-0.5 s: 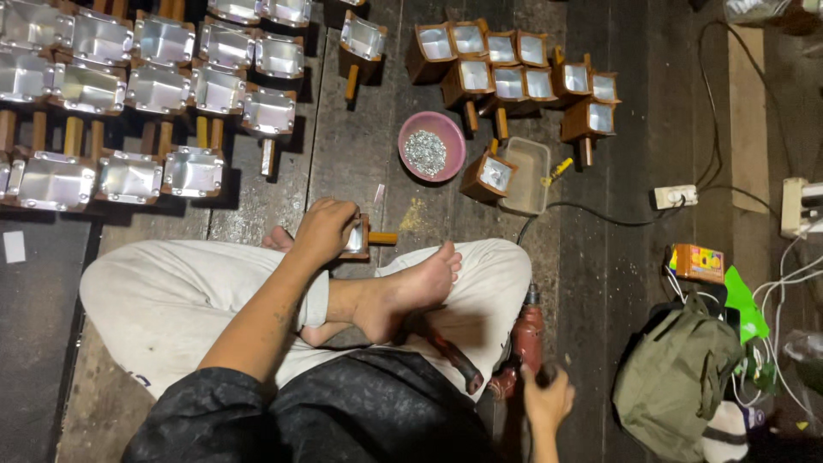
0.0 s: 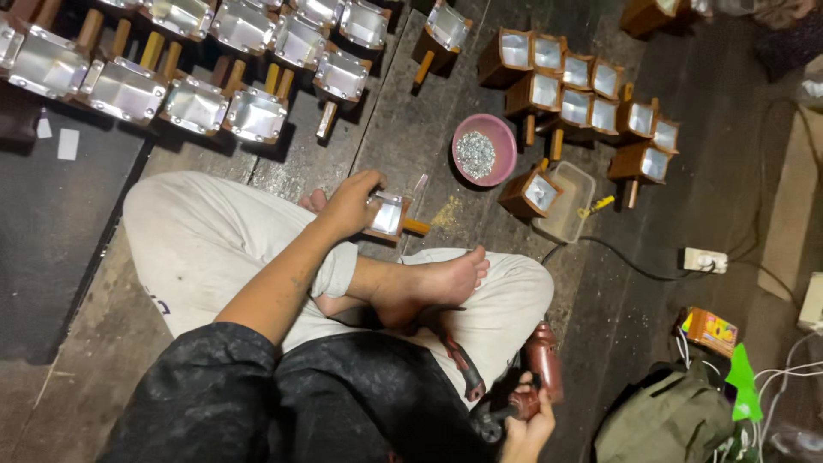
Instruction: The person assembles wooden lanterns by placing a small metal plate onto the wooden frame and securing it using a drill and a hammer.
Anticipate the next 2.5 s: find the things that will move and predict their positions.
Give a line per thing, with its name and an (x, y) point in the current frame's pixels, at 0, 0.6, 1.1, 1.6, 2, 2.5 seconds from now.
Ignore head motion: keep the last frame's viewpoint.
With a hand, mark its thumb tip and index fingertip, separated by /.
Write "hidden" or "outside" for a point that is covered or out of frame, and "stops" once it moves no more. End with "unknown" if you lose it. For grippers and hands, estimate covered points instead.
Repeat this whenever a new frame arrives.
red electric drill: (540, 370) (603, 292) (491, 218) (462, 204) (454, 199) (452, 194)
right hand: (541, 386)/(536, 374) (599, 342)/(630, 305) (499, 264)/(533, 209) (472, 244)/(497, 184) (467, 239)/(488, 179) (463, 233)/(482, 174)

